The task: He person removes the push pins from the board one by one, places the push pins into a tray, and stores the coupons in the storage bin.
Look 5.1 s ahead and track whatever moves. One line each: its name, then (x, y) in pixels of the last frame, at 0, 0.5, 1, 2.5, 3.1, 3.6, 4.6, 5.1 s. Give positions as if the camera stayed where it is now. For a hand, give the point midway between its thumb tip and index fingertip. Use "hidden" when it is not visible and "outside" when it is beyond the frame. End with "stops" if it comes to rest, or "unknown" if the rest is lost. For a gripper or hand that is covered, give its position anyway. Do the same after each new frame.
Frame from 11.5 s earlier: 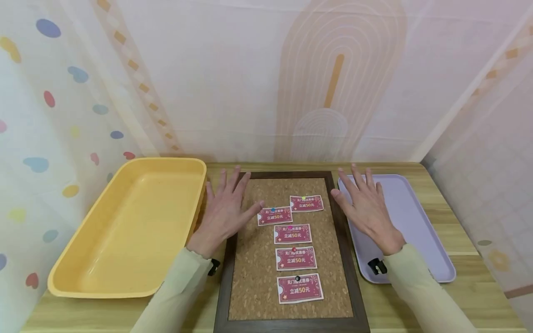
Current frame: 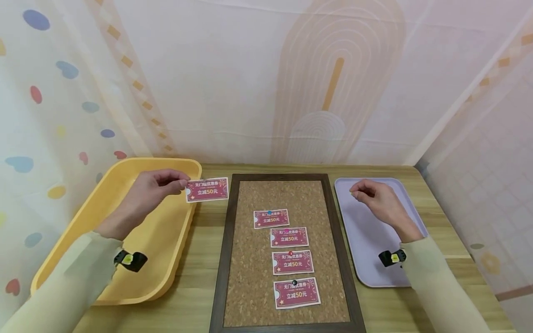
pink coupon: (207, 190) (181, 185) (169, 189) (172, 199) stops
left hand: (176, 181) (152, 179) (142, 183) (150, 192) (151, 188) (160, 177) (194, 188) (213, 199)
right hand: (338, 193) (349, 193) (354, 195) (348, 201) (348, 199) (351, 195) (333, 190) (312, 194)

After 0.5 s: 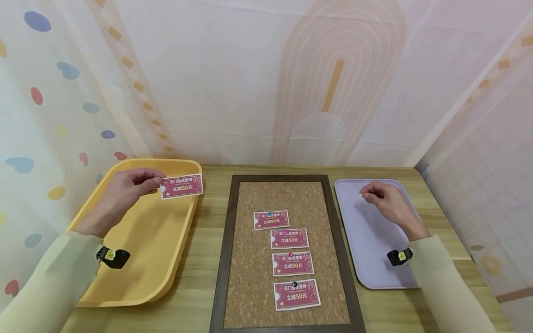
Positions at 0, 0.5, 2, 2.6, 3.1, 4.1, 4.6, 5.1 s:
pink coupon: (182, 186) (169, 190) (172, 200) stops
left hand: (152, 179) (142, 184) (150, 193) (151, 188) (160, 178) (195, 189) (214, 200) (228, 203)
right hand: (349, 194) (355, 196) (348, 202) (349, 200) (351, 196) (333, 191) (312, 195) (287, 202)

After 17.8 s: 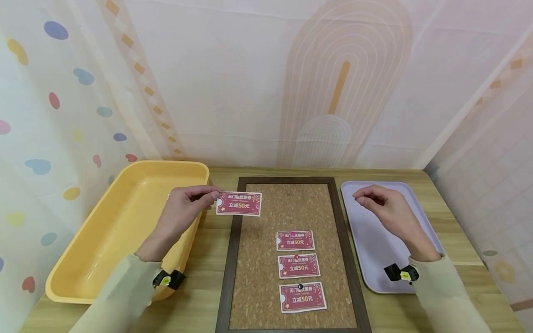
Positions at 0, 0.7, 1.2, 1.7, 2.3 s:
pink coupon: (239, 203) (202, 201) (183, 199) (176, 203) (177, 213)
left hand: (209, 192) (171, 188) (155, 189) (150, 195) (154, 204)
right hand: (342, 198) (361, 200) (366, 200) (363, 205) (357, 206)

